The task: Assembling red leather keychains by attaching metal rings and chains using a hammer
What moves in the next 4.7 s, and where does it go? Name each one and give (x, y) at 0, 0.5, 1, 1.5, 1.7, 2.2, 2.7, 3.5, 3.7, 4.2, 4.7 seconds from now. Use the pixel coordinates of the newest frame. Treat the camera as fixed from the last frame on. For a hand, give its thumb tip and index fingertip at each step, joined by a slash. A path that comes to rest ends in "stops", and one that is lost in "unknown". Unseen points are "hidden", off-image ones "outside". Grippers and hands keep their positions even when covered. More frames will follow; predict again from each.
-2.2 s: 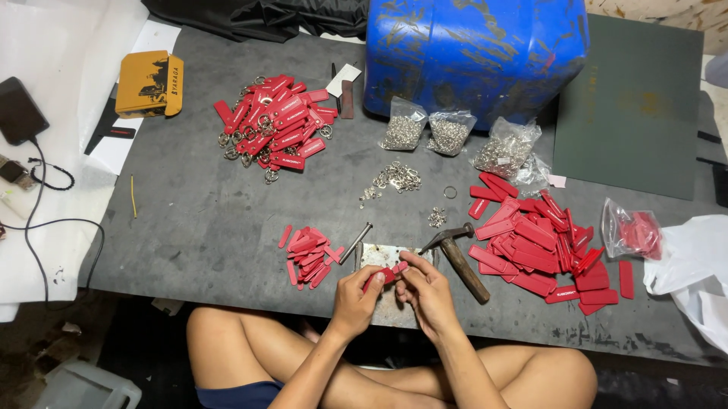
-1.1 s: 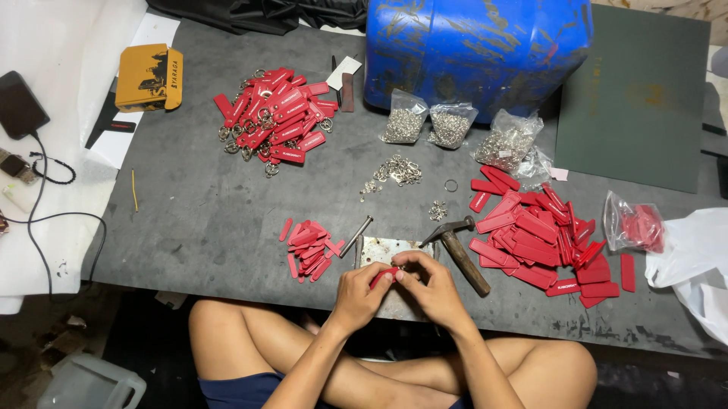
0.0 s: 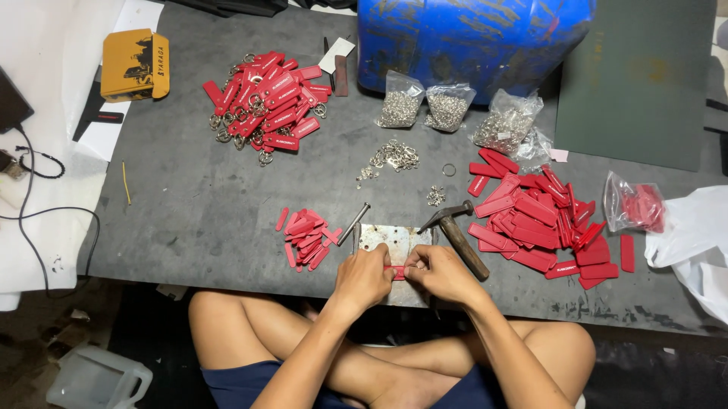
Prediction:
right hand: (409, 276)/(413, 274) (408, 272)/(411, 273) (412, 270)/(410, 260) (407, 273)/(409, 269) (407, 251)/(408, 248) (375, 183)/(376, 184) (377, 180)/(383, 184) (406, 271)/(408, 271) (406, 271)/(410, 270) (412, 268)/(417, 264) (409, 277)/(406, 258)

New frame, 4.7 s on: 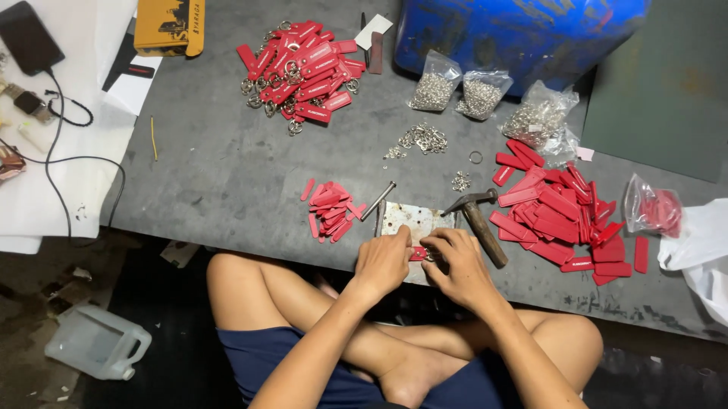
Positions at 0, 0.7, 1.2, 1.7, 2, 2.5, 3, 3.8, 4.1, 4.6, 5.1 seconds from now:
red leather keychain with metal ring: (416, 253) (429, 253) (425, 253) (426, 252) (430, 249) (430, 249) (437, 252) (422, 259) stops
hammer with wooden handle: (480, 226) (480, 226) (480, 226) (480, 226) (480, 226) (480, 226) (480, 226) (483, 221) (496, 287) (461, 270) (488, 226)
metal rivet setting punch: (378, 201) (378, 201) (378, 201) (376, 195) (379, 193) (402, 212) (418, 244) (418, 242) (421, 241) (417, 245) (382, 186)
left hand: (408, 249)/(404, 247) (411, 255)/(413, 245) (409, 251)/(411, 241) (363, 200)/(361, 192) (360, 204)/(361, 193) (402, 219)/(405, 217) (414, 247)/(420, 248) (415, 241)/(421, 244) (406, 251)/(420, 241) (405, 252)/(419, 244) (388, 196)/(382, 193)
right hand: (424, 262)/(423, 243) (420, 260)/(421, 244) (415, 257)/(418, 246) (414, 256)/(418, 246) (415, 255)/(419, 245) (414, 254)/(418, 245) (416, 255)/(419, 246) (478, 229)/(492, 227) (477, 292)/(491, 269) (455, 296)/(462, 293) (488, 238)/(497, 226)

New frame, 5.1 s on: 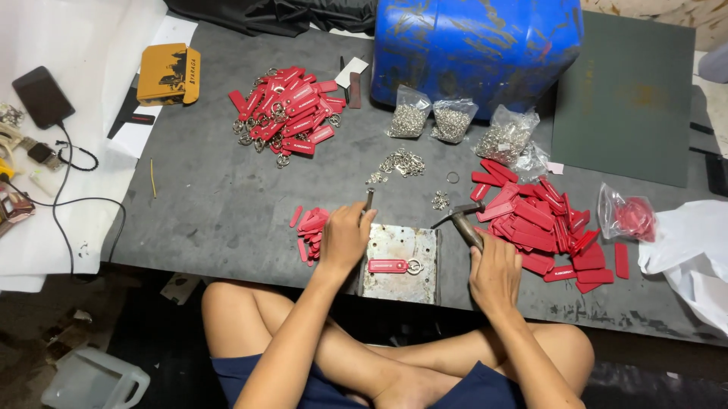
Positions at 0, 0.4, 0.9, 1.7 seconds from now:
red leather keychain with metal ring: (392, 266) (407, 263) (420, 262) (421, 264)
left hand: (374, 212)/(368, 211) (401, 267)/(397, 251) (410, 267)/(411, 268) (410, 270)/(409, 271)
right hand: (472, 246)/(479, 234) (409, 273)/(414, 257) (424, 258)/(421, 260) (425, 266)/(420, 264)

